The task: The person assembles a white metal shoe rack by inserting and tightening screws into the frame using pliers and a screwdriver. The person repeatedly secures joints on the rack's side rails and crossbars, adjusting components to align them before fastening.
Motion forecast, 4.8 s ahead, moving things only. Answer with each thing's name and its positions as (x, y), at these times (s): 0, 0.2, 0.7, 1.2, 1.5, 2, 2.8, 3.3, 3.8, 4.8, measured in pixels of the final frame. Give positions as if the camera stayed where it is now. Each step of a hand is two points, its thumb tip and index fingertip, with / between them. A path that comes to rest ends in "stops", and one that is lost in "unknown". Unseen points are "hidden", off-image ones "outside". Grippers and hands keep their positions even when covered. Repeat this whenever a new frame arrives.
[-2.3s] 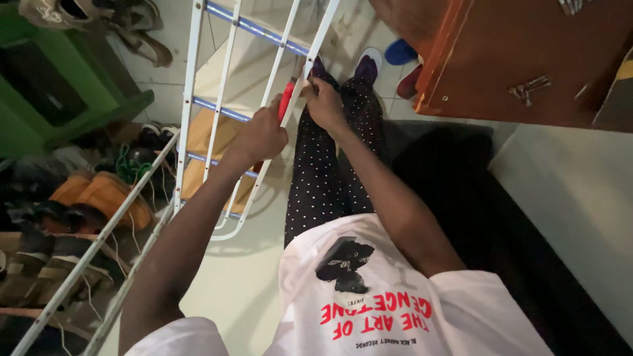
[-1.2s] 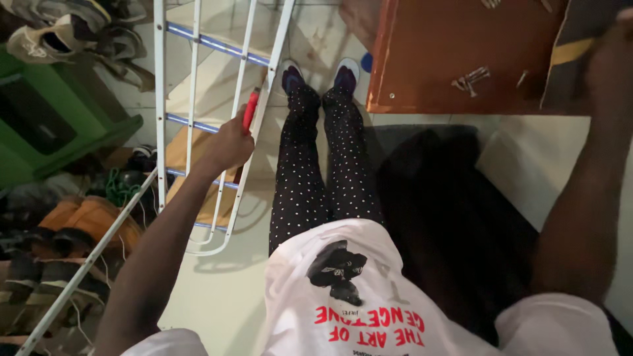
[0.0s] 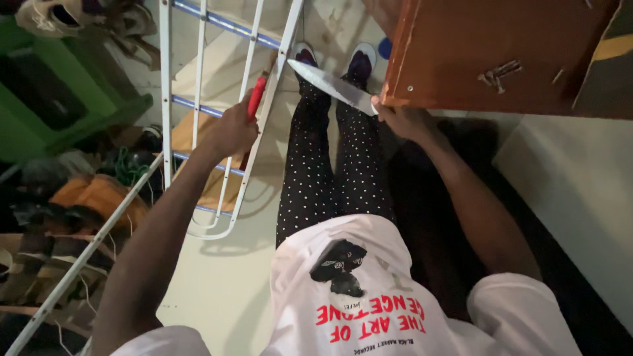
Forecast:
right hand: (376, 99)/(385, 111) (372, 96)/(383, 107) (372, 97)/(381, 117) (372, 97)/(380, 115) (372, 101)/(380, 98) (375, 100)/(384, 95) (376, 114)/(377, 103) (376, 94)/(385, 89) (381, 104)/(386, 99) (377, 99)/(381, 97)

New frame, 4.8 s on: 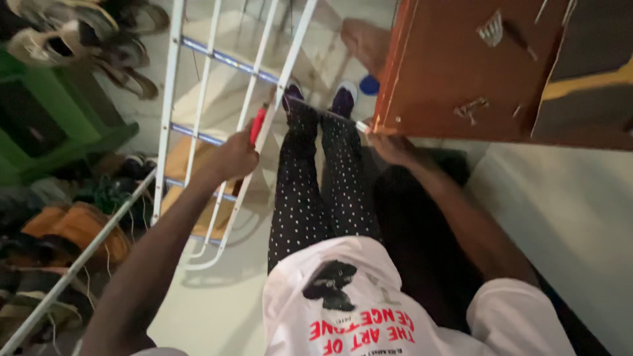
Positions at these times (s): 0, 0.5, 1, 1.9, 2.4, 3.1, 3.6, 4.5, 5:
white metal shoe rack: (220, 133) (223, 115) (225, 108) (220, 108) (218, 106) (223, 107) (225, 105) stops
red-handled pliers: (257, 125) (263, 119) (268, 115) (271, 117) (269, 114) (276, 117) (273, 117) stops
large kitchen knife with white handle: (341, 119) (339, 107) (340, 112) (345, 111) (343, 108) (340, 103) (336, 105) (321, 115) (342, 133)
left hand: (252, 153)/(252, 119) (256, 149)/(257, 111) (263, 144)/(261, 114) (267, 144)/(262, 111) (265, 142)/(260, 110) (273, 145)/(270, 120) (269, 145)/(263, 113) (266, 146)/(263, 113) (264, 148)/(261, 114)
right hand: (364, 131)/(368, 129) (368, 119)/(374, 117) (369, 120)/(367, 118) (359, 123)/(369, 109) (360, 110)/(364, 110) (355, 108)/(369, 109) (347, 107)/(352, 105) (326, 125)/(335, 129) (353, 144)/(347, 141)

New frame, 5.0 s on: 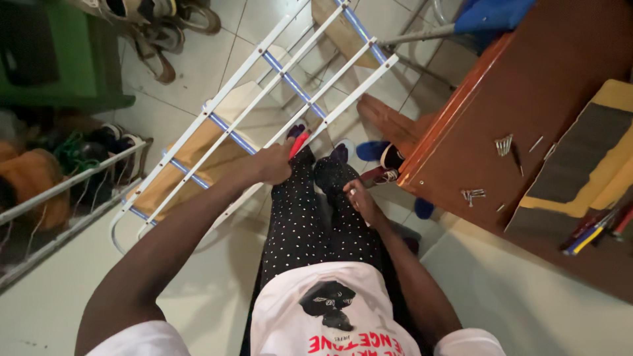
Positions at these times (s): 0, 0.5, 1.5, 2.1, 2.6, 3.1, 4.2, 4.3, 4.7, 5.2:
large kitchen knife with white handle: (346, 181) (356, 174) (363, 166) (622, 193) (586, 177) stops
small black screwdriver: (516, 156) (516, 156) (516, 156) (516, 156) hidden hidden (337, 148) (336, 149) (331, 151) (338, 147)
right hand: (350, 194)/(344, 190) (361, 193)/(365, 168) (379, 186)/(383, 168) (566, 225)/(597, 217) (516, 174)/(535, 165) (394, 199)/(389, 183) (343, 146)/(335, 146) (343, 147)/(334, 145) (338, 147)/(326, 157) (339, 144)/(333, 152)

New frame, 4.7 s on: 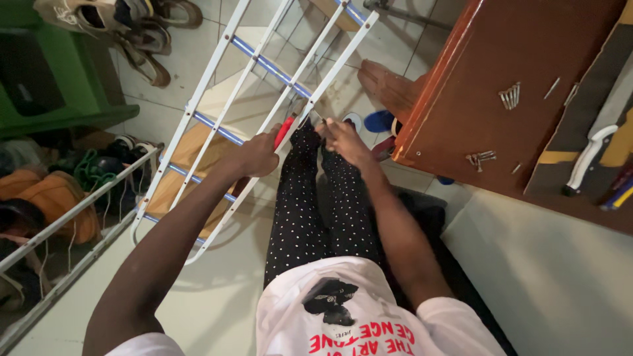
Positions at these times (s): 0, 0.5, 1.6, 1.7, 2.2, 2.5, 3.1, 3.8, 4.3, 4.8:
small black screwdriver: (324, 125) (330, 120) (329, 121) (331, 121) (329, 117) (328, 118) (328, 117) (330, 113) (343, 115) (342, 117)
right hand: (332, 119)/(321, 131) (331, 115)/(327, 125) (329, 118)/(329, 122) (327, 120)/(331, 119) (327, 117)/(331, 116) (330, 112)/(329, 119) (329, 113)/(329, 118) (320, 112)/(323, 107) (340, 112)/(341, 109) (340, 114)/(338, 113)

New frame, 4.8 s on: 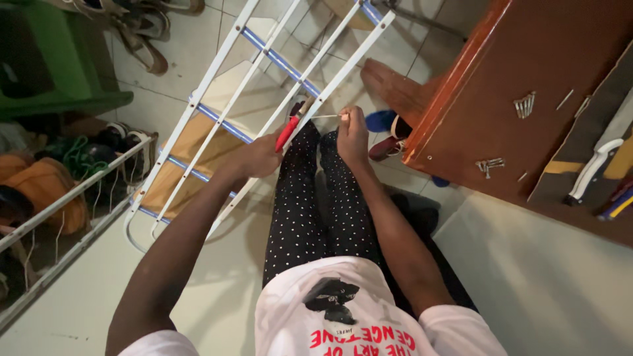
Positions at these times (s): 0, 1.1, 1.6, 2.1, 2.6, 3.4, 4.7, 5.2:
red-handled pliers: (289, 130) (292, 153) (293, 153) (300, 153) (349, 172) (413, 204) (438, 231) (468, 226)
small black screwdriver: (347, 119) (360, 121) (363, 114) (410, 146) (460, 180) (573, 146) stops
left hand: (278, 156)/(291, 124) (280, 186)/(294, 174) (281, 187)/(295, 175) (286, 186)/(303, 169) (332, 210)/(348, 199) (393, 249)/(411, 228) (433, 265)/(443, 235) (457, 265)/(464, 229)
right hand: (344, 116)/(342, 115) (354, 119)/(345, 117) (359, 111)/(352, 112) (371, 136)/(365, 135) (479, 182)/(469, 180) (511, 157)/(502, 157) (445, 171)/(444, 173) (518, 163)/(507, 163)

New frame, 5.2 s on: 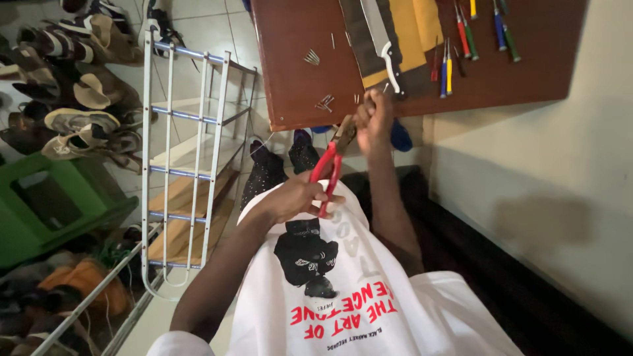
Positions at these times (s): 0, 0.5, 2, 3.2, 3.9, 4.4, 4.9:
white metal shoe rack: (181, 153) (181, 153) (181, 153) (181, 153) (154, 155) (168, 160) (169, 161)
red-handled pliers: (330, 161) (292, 172) (265, 175) (261, 98) stops
small silver screw: (386, 88) (366, 108) hidden hidden hidden hidden hidden
left hand: (323, 193)/(333, 166) (290, 208)/(298, 175) (270, 213)/(277, 176) (288, 113)/(255, 98) (187, 163)/(186, 168) (193, 158)/(190, 160) (192, 159)/(188, 157)
right hand: (366, 97)/(363, 102) (358, 107)/(363, 112) (345, 108)/(349, 107) (344, 152)/(346, 152) (199, 146)/(196, 152) (198, 146)/(191, 149) (198, 147)/(190, 148)

